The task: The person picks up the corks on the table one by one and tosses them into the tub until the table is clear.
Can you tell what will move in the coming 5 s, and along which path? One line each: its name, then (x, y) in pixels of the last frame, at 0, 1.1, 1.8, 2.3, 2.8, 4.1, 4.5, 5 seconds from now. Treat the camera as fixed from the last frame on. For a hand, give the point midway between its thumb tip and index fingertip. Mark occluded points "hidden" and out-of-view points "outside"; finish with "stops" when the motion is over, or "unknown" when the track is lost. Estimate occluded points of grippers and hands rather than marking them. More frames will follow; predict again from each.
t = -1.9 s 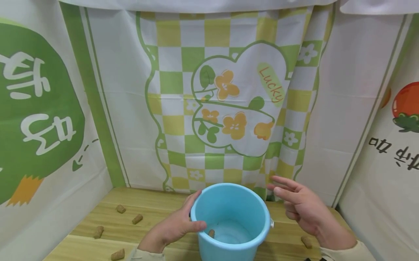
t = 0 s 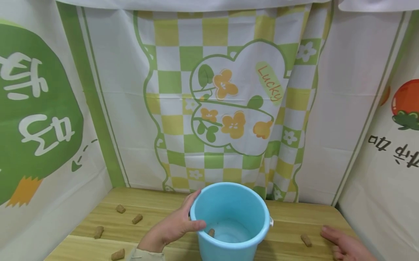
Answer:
small brown cork: (306, 240) (304, 237) (308, 236) (309, 231) (316, 220) (297, 179) (291, 176) (284, 178)
right hand: (314, 227) (291, 233) (296, 234) (298, 229) (306, 215) (289, 176) (281, 174) (271, 176)

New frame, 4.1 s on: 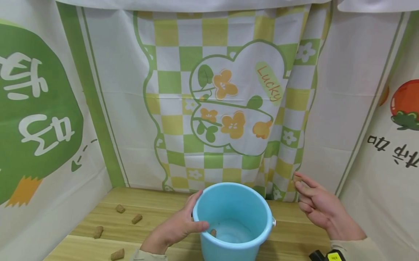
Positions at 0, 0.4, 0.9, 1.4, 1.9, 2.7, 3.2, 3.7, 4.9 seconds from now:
small brown cork: (296, 179) (289, 176) (283, 177) (271, 183) (264, 185) (227, 236) stops
right hand: (288, 176) (280, 174) (270, 176) (261, 181) (254, 182) (248, 177) (255, 175) (267, 176) (252, 203)

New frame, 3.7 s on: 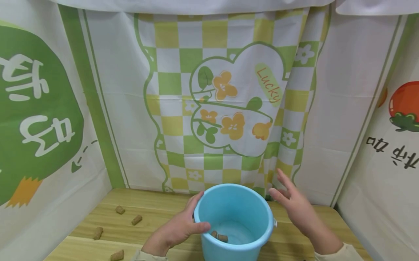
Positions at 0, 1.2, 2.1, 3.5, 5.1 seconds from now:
left hand: (202, 203) (205, 205) (206, 206) (139, 192) unknown
right hand: (267, 176) (252, 204) (256, 210) stops

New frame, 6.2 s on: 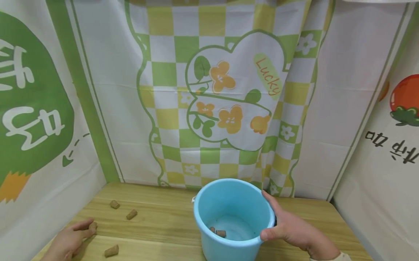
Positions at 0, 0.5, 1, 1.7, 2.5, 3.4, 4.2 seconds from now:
small brown cork: (92, 228) (92, 228) (90, 228) (113, 207) (141, 180) (191, 171) (210, 177)

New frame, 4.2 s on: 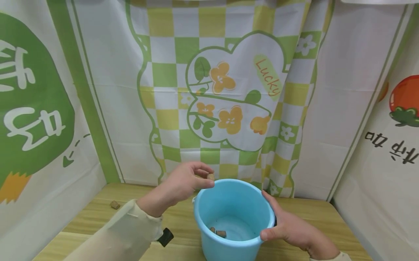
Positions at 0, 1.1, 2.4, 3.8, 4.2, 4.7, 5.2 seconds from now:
small brown cork: (210, 178) (224, 226) stops
small brown cork: (112, 251) (112, 251) (112, 251) (112, 251) (115, 250) (119, 246) (120, 245)
left hand: (209, 177) (185, 169) (138, 196) (107, 238) (113, 239) (119, 241) (120, 240)

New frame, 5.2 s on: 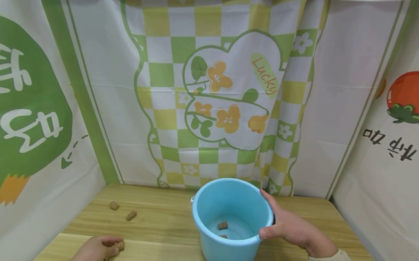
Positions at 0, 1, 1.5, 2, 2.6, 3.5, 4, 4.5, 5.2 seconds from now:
small brown cork: (119, 246) (121, 244) (124, 241) (138, 228) (156, 203) (182, 175) (201, 176) (212, 178) (232, 235)
left hand: (119, 241) (120, 239) (123, 237) (137, 226) (153, 197) (179, 172) (200, 175) (208, 177) (218, 172)

